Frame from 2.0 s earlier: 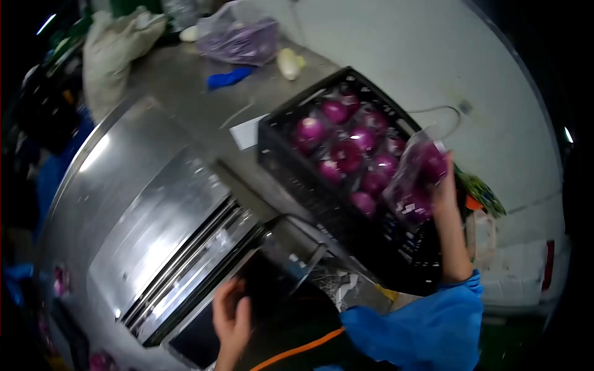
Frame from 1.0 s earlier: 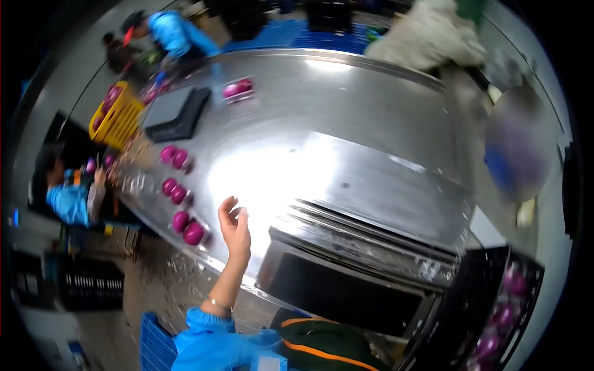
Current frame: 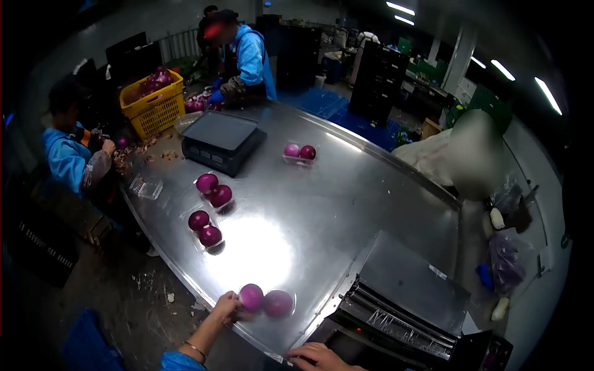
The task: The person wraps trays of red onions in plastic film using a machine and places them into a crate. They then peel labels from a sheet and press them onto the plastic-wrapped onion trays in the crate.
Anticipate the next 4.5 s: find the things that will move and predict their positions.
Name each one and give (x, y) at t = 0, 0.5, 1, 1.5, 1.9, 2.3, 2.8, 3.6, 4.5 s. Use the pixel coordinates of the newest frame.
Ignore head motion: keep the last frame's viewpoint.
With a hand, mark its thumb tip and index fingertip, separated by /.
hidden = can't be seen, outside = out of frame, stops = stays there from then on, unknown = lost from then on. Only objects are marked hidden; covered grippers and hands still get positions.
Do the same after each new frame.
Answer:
clear tray of one bright and one dark onion: (265, 301) (331, 279) (445, 300) (441, 306) (454, 319) (454, 319) (454, 319) (454, 319) (434, 303)
left hand: (241, 305)/(237, 301) (296, 292)/(292, 284) (418, 295)/(419, 282) (423, 304)/(421, 288) (456, 256)/(455, 249) (531, 276)/(534, 268) (501, 289)/(512, 281) (473, 270)/(478, 264) (428, 297)/(418, 282)
right hand: (296, 362)/(293, 355) (403, 310)/(401, 292) (462, 312)/(459, 303) (452, 321)/(454, 308) (432, 346)/(432, 328) outside/(415, 346) (436, 367)/(442, 342) outside (459, 311)/(458, 308)

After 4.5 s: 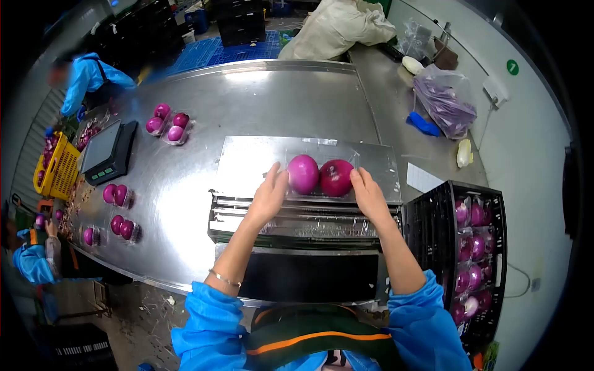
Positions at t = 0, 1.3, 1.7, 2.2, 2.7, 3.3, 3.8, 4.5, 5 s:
clear tray of one bright and one dark onion: (320, 177) (321, 177) (319, 182) (306, 275) (314, 286) (310, 326) (480, 317) (474, 328) (472, 314)
left hand: (283, 177)/(274, 165) (285, 138)/(294, 145) (285, 149)/(291, 166) (261, 270)/(267, 276) (237, 267)/(248, 274) (287, 300)/(303, 304) (445, 309)/(456, 287) (442, 265)/(448, 256) (415, 260)/(422, 251)
right hand: (360, 175)/(365, 171) (347, 141)/(341, 140) (347, 155)/(338, 156) (342, 265)/(335, 257) (384, 283)/(375, 287) (320, 325)/(320, 310) (500, 326)/(497, 307) (493, 326)/(498, 332) (474, 322)/(477, 319)

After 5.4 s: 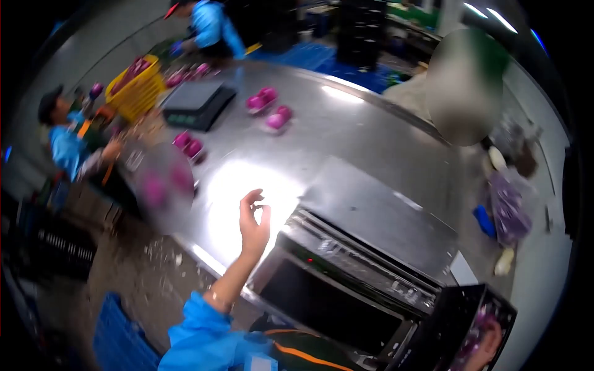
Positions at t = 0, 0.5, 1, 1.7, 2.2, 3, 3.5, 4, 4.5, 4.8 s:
clear tray of two dark red onions: hidden (178, 178) (206, 176) (393, 216) (404, 234) (404, 234) (403, 231) (384, 296) (337, 301) (320, 320)
left hand: (266, 213)/(257, 196) (181, 193)/(179, 197) (203, 197)/(199, 188) (374, 191)/(375, 184) (360, 232)/(361, 225) (311, 251)/(299, 265) (394, 196)/(395, 203) (369, 254)/(375, 252) (312, 275)/(310, 284) (283, 284)/(289, 295)
right hand: (477, 336)/(486, 330) (360, 274)/(360, 266) (376, 270)/(374, 262) (420, 237)/(421, 231) (439, 271)/(442, 270) (459, 317)/(458, 319) (432, 216)/(422, 222) (426, 286)/(416, 278) (418, 308)/(406, 302) (433, 245)/(420, 240)

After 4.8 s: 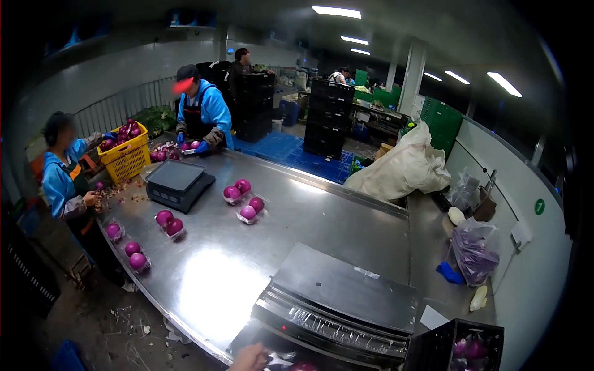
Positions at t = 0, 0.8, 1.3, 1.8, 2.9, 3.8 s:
clear tray of two dark red onions: (297, 365) outside outside outside (359, 357) hidden
left hand: (262, 344)/(268, 353) (260, 364)/(273, 360) outside outside (344, 363)/(347, 333) unknown
right hand: (385, 298)/(374, 297) (356, 302)/(367, 282) (359, 159)/(354, 135) (368, 157)/(353, 131) (396, 346)/(368, 337) unknown

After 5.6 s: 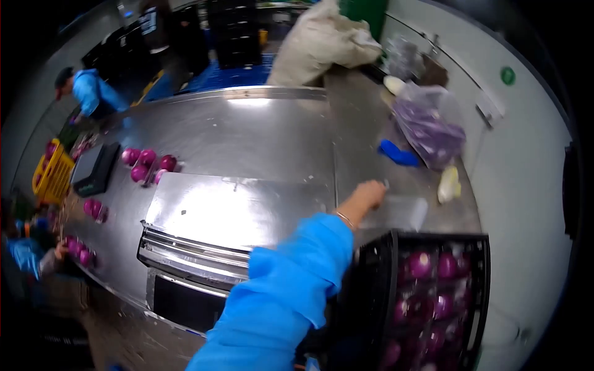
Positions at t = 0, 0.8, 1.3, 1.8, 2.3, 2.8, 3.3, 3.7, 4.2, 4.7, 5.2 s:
white sheet of small green labels: (399, 212) outside outside outside outside outside hidden outside outside outside outside
left hand: (371, 197)/(374, 190) outside/(209, 344) outside outside outside outside outside outside outside outside outside

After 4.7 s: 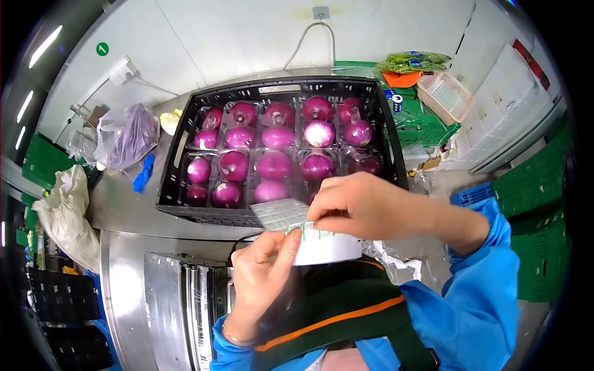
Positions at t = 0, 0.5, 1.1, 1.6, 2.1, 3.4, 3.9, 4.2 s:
white sheet of small green labels: (308, 232) (271, 238) (175, 257) (168, 318) outside outside outside outside
small green sticker: hidden (374, 136) (334, 135) (170, 293) (197, 343) (267, 369) outside outside
small green sticker: hidden (368, 150) (333, 159) (191, 308) hidden hidden outside outside
left hand: (297, 234)/(291, 241) (238, 268)/(237, 276) (189, 299)/(171, 293) (201, 317)/(182, 315) (220, 365)/outside outside outside outside
right hand: (327, 227)/(321, 221) (376, 148)/(379, 142) (340, 154)/(339, 136) (190, 304)/(175, 285) (217, 351)/(196, 341) (269, 369)/(270, 366) outside outside

